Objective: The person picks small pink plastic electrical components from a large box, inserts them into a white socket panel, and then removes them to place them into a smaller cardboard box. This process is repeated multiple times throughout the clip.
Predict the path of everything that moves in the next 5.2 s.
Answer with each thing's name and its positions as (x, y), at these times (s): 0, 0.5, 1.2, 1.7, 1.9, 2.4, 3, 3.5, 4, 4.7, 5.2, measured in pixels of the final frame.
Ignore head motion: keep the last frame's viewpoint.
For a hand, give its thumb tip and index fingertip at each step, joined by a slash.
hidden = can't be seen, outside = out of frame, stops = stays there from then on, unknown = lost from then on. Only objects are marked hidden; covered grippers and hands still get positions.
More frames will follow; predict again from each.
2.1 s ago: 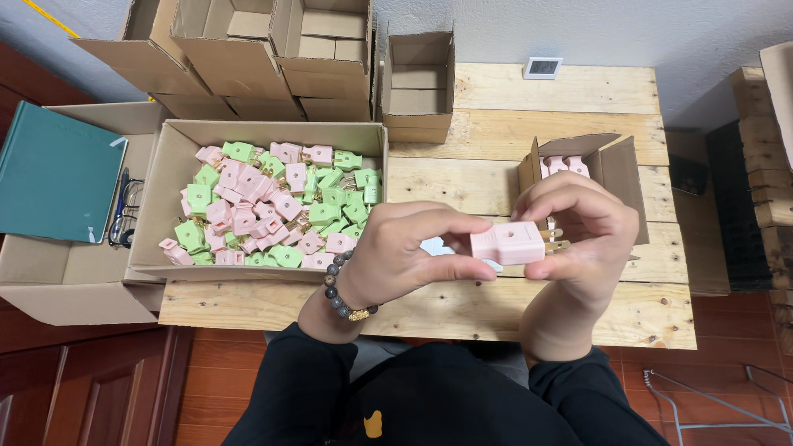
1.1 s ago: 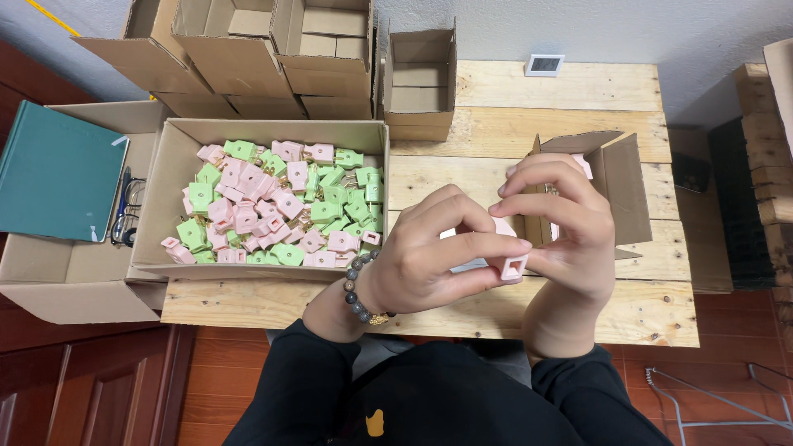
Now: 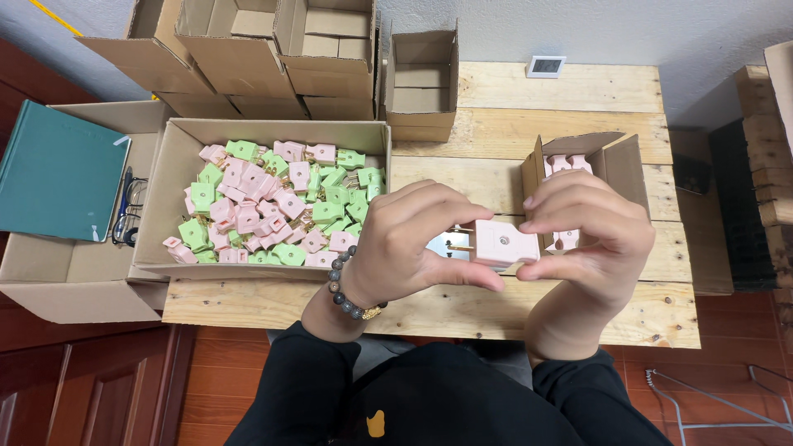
pink plastic plug: (504, 243) (506, 245) (504, 246) (516, 241) (516, 248) (501, 236) (507, 248) (496, 237) (490, 237) (515, 247) (498, 225)
left hand: (502, 292)/(485, 214) (502, 274)/(497, 215) (501, 269)/(503, 227) (497, 256)/(500, 216) (505, 280)/(497, 217) (490, 225)/(493, 208) (507, 266)/(506, 240) (508, 249)/(514, 223) (507, 279)/(496, 205) (515, 258)/(516, 220) (504, 244)/(503, 198)
right hand: (514, 280)/(530, 228) (515, 264)/(537, 233) (513, 245)/(521, 214) (523, 258)/(544, 218) (532, 284)/(549, 234) (511, 270)/(527, 255) (518, 245)/(513, 213) (518, 286)/(550, 242) (522, 256)/(540, 231) (502, 236)/(516, 214) (503, 243)/(505, 226)

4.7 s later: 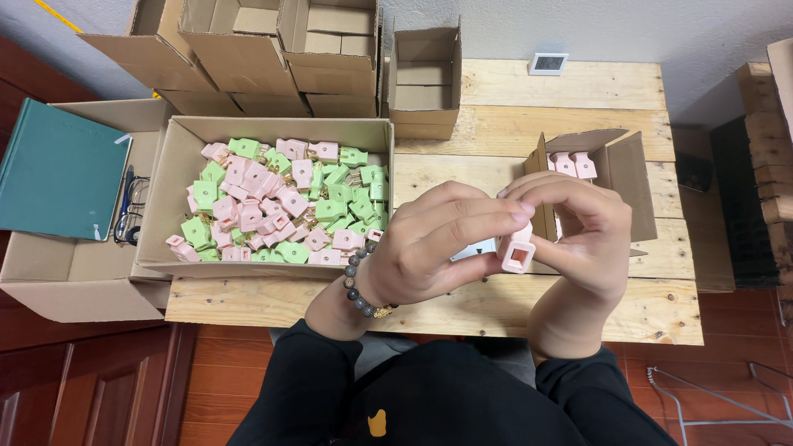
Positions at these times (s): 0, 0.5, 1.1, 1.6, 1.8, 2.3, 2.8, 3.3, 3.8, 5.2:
pink plastic plug: (517, 244) (500, 222) (500, 224) (499, 212) (484, 225) (484, 237) (485, 237) (477, 228) (450, 244) (445, 244)
left hand: (517, 255)/(518, 217) (506, 240)/(506, 195) (496, 240)/(499, 195) (500, 229)/(505, 197) (486, 235)/(486, 210) (488, 248)/(487, 227) (494, 254)/(487, 225) (492, 239)/(494, 211) (439, 240)/(455, 245) (459, 255)/(450, 234)
right hand: (504, 233)/(518, 211) (505, 241)/(506, 224) (536, 214)/(520, 244) (534, 218)/(507, 198) (490, 263)/(495, 220) (463, 266)/(489, 215) (462, 267)/(486, 219) (460, 269)/(487, 221) (459, 266)/(487, 218) (460, 264)/(477, 221)

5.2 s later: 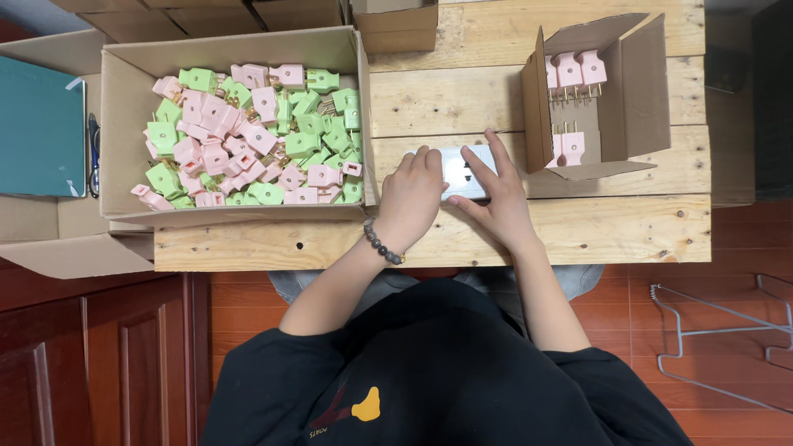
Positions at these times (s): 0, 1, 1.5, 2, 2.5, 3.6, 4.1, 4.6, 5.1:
pink plastic plug: (429, 177) (489, 249) (617, 124) (597, 143) (591, 147) (579, 157) stops
pink plastic plug: (264, 103) (264, 103) (264, 103) (264, 103) (264, 103) hidden (497, 177) (496, 143) (488, 144)
left hand: (444, 188)/(432, 165) (492, 258)/(490, 244) (409, 234)/(396, 221) (377, 231)/(367, 219) (361, 232)/(348, 223) (269, 69)/(240, 21) (463, 211)/(460, 170) (470, 180)/(456, 114) (467, 138)/(468, 107)
right hand: (445, 198)/(462, 148) (500, 256)/(495, 229) (616, 134)/(616, 123) (598, 144)/(605, 142) (594, 143)/(569, 123) (616, 142)/(642, 56) (516, 212)/(549, 143) (505, 176)/(531, 129) (496, 177)/(519, 144)

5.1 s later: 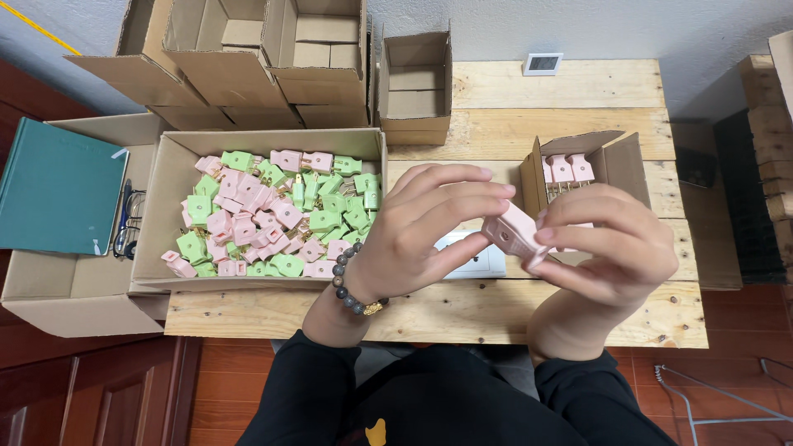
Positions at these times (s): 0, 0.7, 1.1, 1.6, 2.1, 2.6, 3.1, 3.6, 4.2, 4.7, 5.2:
pink plastic plug: (515, 233) (510, 233) (520, 248) (508, 239) (506, 230) (507, 234) (502, 224) (502, 233) (500, 235) (492, 238) (500, 234)
left hand: (499, 228)/(502, 206) (490, 223)/(490, 206) (500, 268)/(495, 224) (502, 262)/(505, 214) (489, 239)/(497, 197) (492, 264)/(488, 203) (485, 234)/(494, 187) (490, 263)/(488, 206) (496, 241)/(499, 205) (469, 220)/(469, 224) (495, 234)/(498, 214)
right hand: (522, 261)/(542, 235) (526, 256)/(545, 228) (536, 267)/(548, 239) (539, 223)/(536, 247) (545, 234)/(531, 253) (542, 232)/(530, 260) (532, 237)/(525, 252) (548, 219)/(525, 264) (533, 241)/(522, 257) (505, 251)/(518, 228) (477, 266)/(511, 255)

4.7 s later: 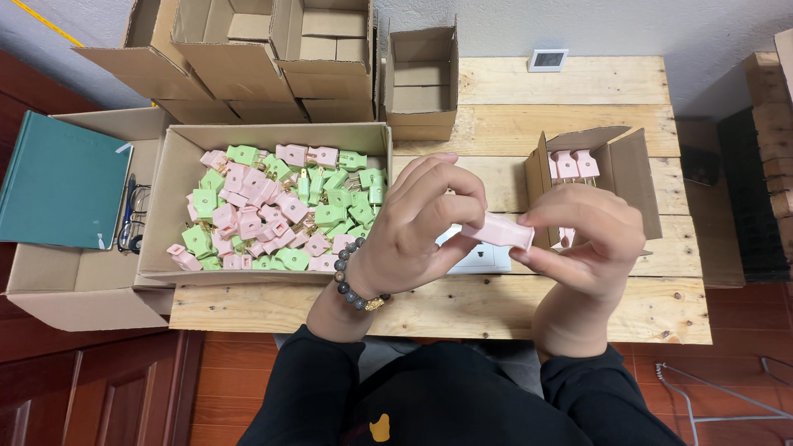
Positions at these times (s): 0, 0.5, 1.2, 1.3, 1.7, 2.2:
left hand: (474, 215)/(475, 218) (500, 228)/(503, 209) (509, 259)/(497, 194) (511, 259)/(504, 203) (515, 259)/(515, 221) (512, 261)/(518, 212)
right hand: (510, 246)/(523, 223) (482, 261)/(516, 250) (540, 225)/(527, 233) (537, 220)/(520, 220) (522, 216)/(513, 212) (506, 273)/(538, 211)

